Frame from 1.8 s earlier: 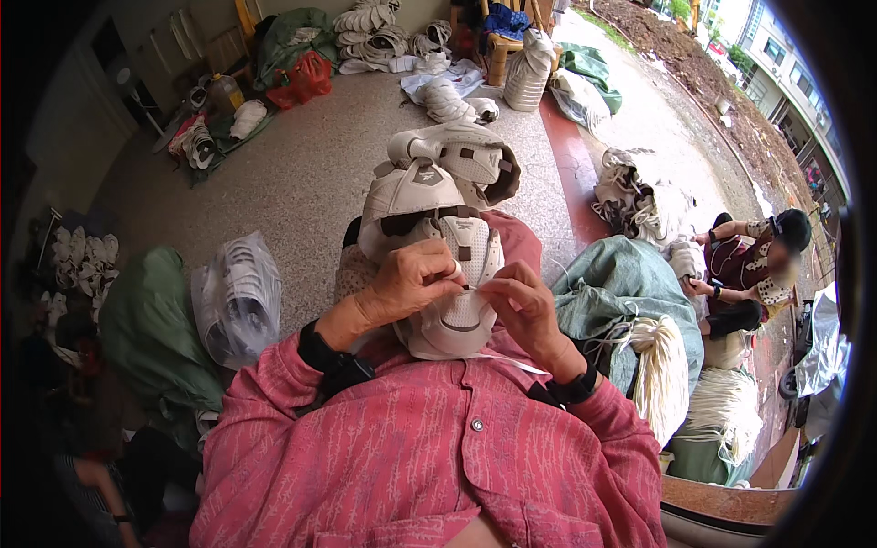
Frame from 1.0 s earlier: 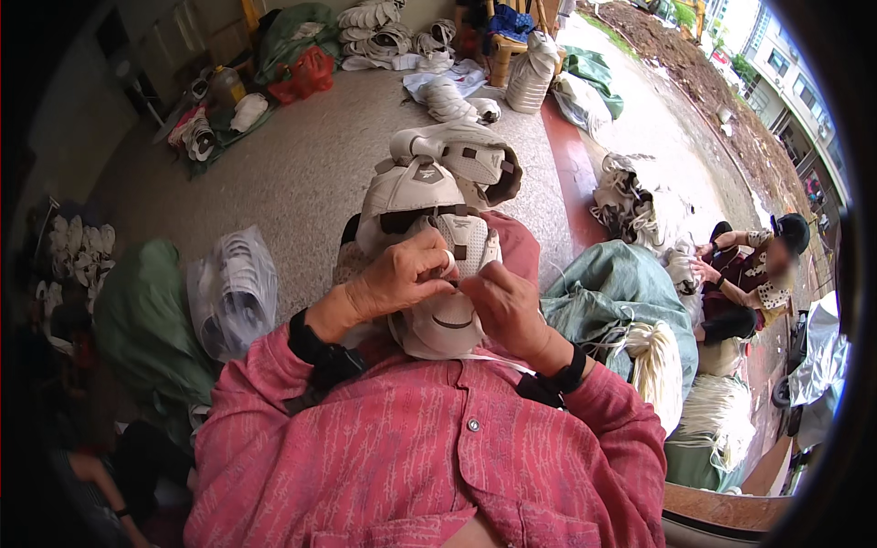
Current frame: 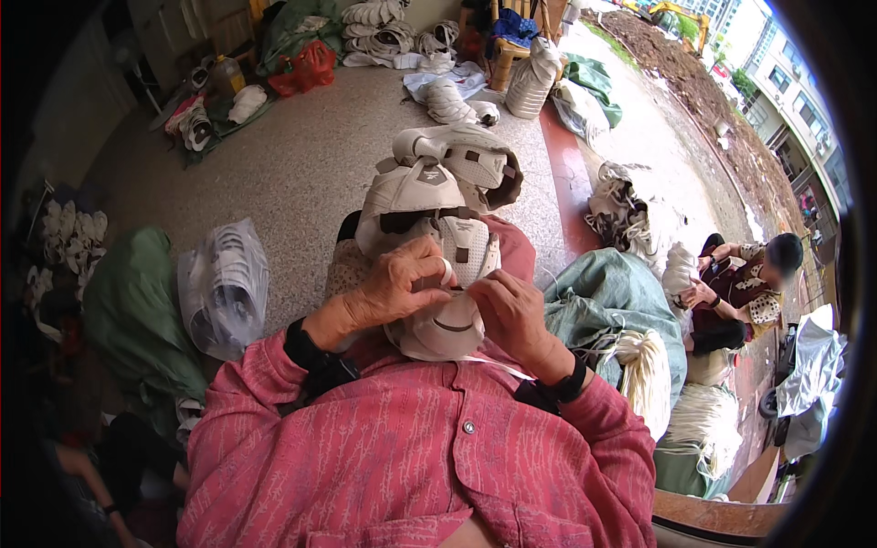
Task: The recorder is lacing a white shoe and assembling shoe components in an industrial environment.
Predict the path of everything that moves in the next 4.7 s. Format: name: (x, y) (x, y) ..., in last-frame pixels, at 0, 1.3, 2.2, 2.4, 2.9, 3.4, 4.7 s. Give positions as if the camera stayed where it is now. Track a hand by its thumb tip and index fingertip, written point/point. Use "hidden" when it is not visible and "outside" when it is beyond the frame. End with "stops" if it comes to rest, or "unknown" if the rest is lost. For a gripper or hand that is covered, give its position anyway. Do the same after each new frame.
left hand: (447, 300)/(448, 283) (383, 269)/(374, 263) (289, 238)/(298, 221) (221, 274)/(221, 262) (146, 307)/(143, 300) (243, 223)/(249, 210) (475, 286)/(477, 279)
right hand: (478, 297)/(476, 289) (495, 308)/(495, 289) (715, 369)/(727, 358) (717, 386)/(719, 368) (668, 374)/(668, 365) (660, 341)/(660, 332) (485, 306)/(490, 275)

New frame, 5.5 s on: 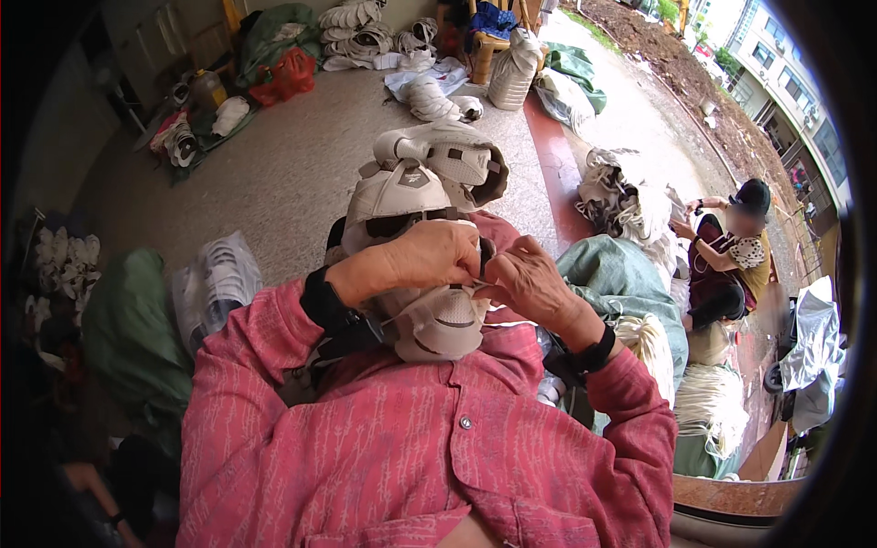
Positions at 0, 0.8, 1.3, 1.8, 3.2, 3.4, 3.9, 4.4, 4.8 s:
white shoe upper: (444, 296) (441, 289) (440, 288) (443, 289) (444, 290) (442, 287) (431, 281) stops
flat white shoelace: (469, 285) (445, 286) (445, 286) (457, 281) (472, 288) (475, 271) (468, 247) (464, 237) (460, 239)
left hand: (470, 282)/(473, 274) (417, 283)/(418, 289) (428, 285)/(416, 286) (435, 283)/(426, 279) (442, 292)/(422, 272) (450, 279)/(438, 258) (451, 209)/(462, 208) (446, 219)/(460, 219) (444, 216)/(461, 222)
right hand: (479, 299)/(497, 280) (482, 273)/(487, 268) (471, 266)/(470, 262) (464, 255)/(460, 249) (475, 229)/(469, 224) (534, 143)/(527, 139) (473, 194)/(470, 190) (445, 209)/(446, 204) (448, 214)/(442, 211)

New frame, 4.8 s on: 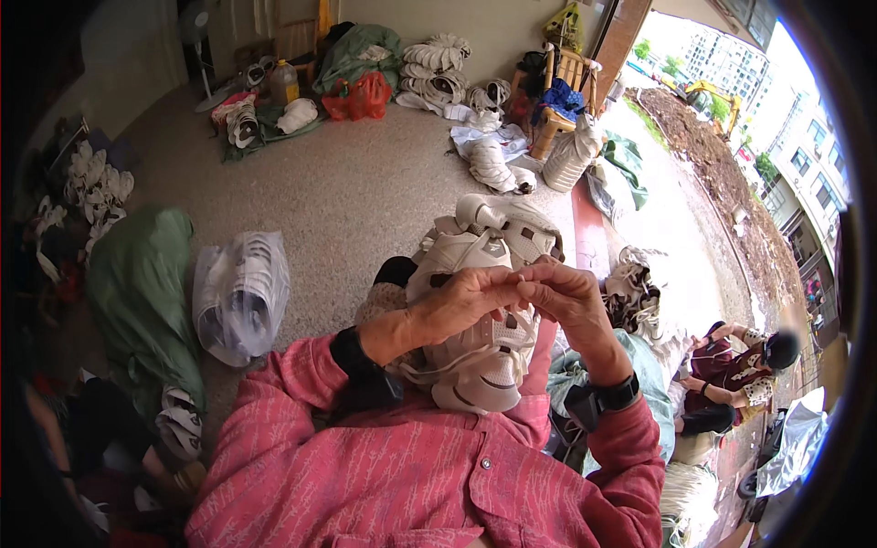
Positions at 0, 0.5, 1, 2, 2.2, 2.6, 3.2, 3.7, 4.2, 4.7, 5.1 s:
flat white shoelace: (521, 310) (536, 318) (647, 274) (662, 236) (674, 267) (527, 319) (528, 319) (551, 322) (617, 339) (602, 278) (541, 340)
left hand: (520, 289)/(528, 296) (509, 425)/(516, 405) (498, 431)/(496, 410) (521, 340)/(527, 318) (539, 335)/(533, 325) (535, 307)/(532, 302) (534, 300)/(528, 304) (576, 294)/(567, 324) (676, 302)/(656, 335) (607, 105)/(623, 174) (246, 141)/(275, 132)
right hand: (526, 288)/(520, 284) (557, 244)/(555, 256) (621, 153)/(619, 158) (333, 23)/outside (833, 207)/(824, 177) (521, 353)/(518, 339) (517, 350)/(520, 343) (490, 392)/(488, 380) (505, 350)/(502, 340) (495, 359)/(504, 325) (691, 331)/(684, 332)

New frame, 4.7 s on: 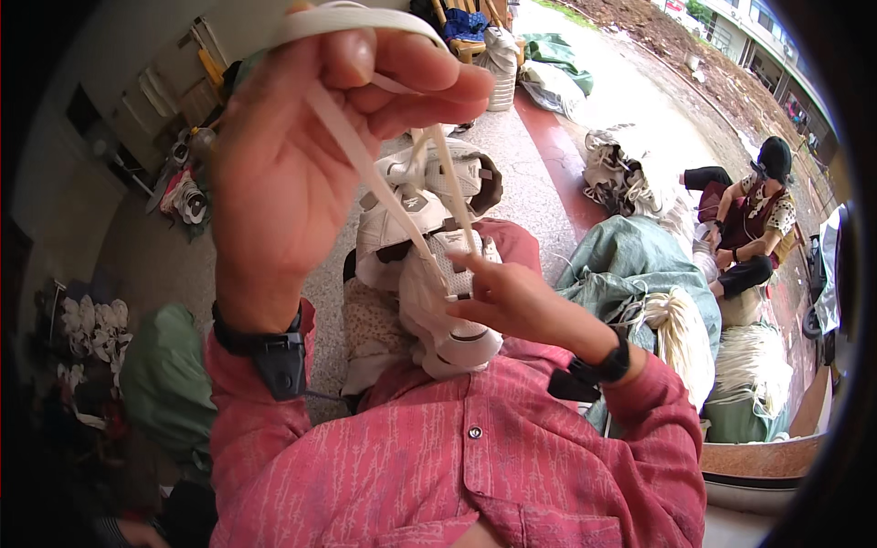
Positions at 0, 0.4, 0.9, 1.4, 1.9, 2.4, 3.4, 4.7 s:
flat white shoelace: (397, 205) (469, 281) (466, 289) (496, 290) (486, 295) (489, 296) (510, 298) (453, 285)
left hand: (271, 40)/(318, 88) (157, 241)/(172, 220) (293, 347)/(289, 360) (472, 275)/(474, 263) (475, 289)/(481, 283) (475, 290)/(480, 284) (475, 290)/(481, 283) (448, 270)/(452, 249)
right hand: (451, 315)/(452, 275) (664, 192)/(653, 197) (707, 267)/(706, 268) (574, 248)/(563, 251) (507, 296)/(504, 299) (507, 289)/(505, 299) (491, 295)/(500, 274) (488, 291)/(485, 283)

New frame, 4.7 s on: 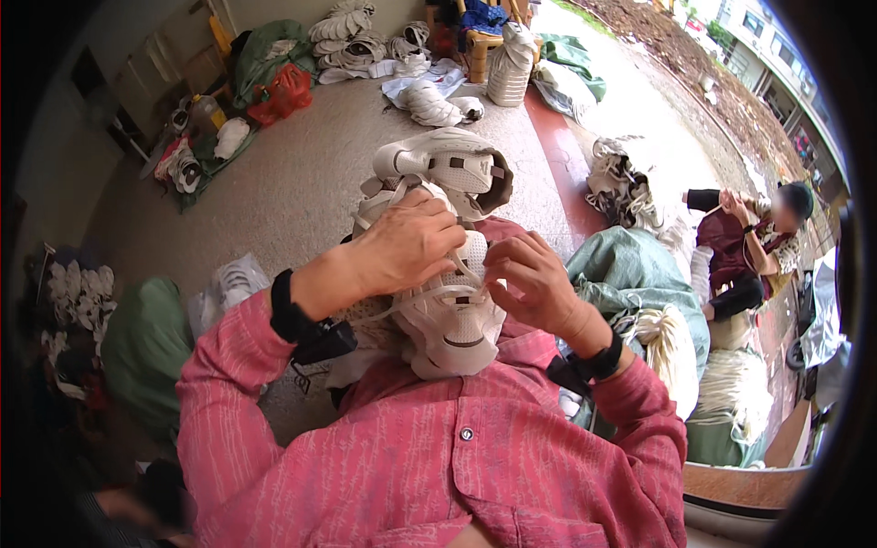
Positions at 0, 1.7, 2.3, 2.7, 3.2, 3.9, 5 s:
flat white shoelace: (455, 285) (408, 260) (440, 285) (409, 304) (446, 303) (434, 312) (392, 325)
left hand: (451, 267)/(458, 247) (279, 203)/(297, 200) (154, 296)/(155, 285) (277, 248)/(294, 247) (431, 296)/(429, 299) (437, 279)/(438, 255) (434, 305)/(423, 285)
right hand: (491, 295)/(489, 287) (455, 343)/(450, 340) (662, 278)/(662, 281) (458, 285)/(452, 287) (447, 310)/(460, 299) (453, 315)/(458, 300) (457, 304)/(445, 293)

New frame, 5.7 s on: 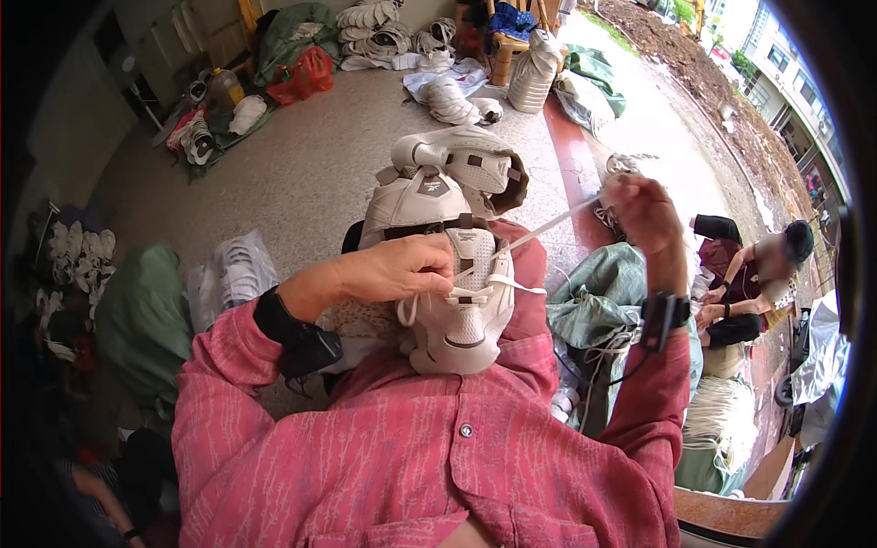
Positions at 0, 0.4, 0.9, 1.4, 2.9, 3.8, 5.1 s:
flat white shoelace: (493, 263) (553, 263) (598, 335) (566, 291) (494, 283) (516, 301) (431, 209)
left hand: (448, 295)/(438, 288) (477, 303)/(486, 284) (513, 291)/(513, 282) (548, 241)/(557, 228) (481, 276)/(496, 271) (483, 265)/(490, 260) (268, 39)/(264, 31)
right hand: (643, 177)/(637, 185) (740, 219)/(736, 219) (828, 333)/(831, 318) (776, 312)/(776, 298) (508, 288)/(506, 293) (501, 285)/(507, 266) (499, 241)/(497, 264)

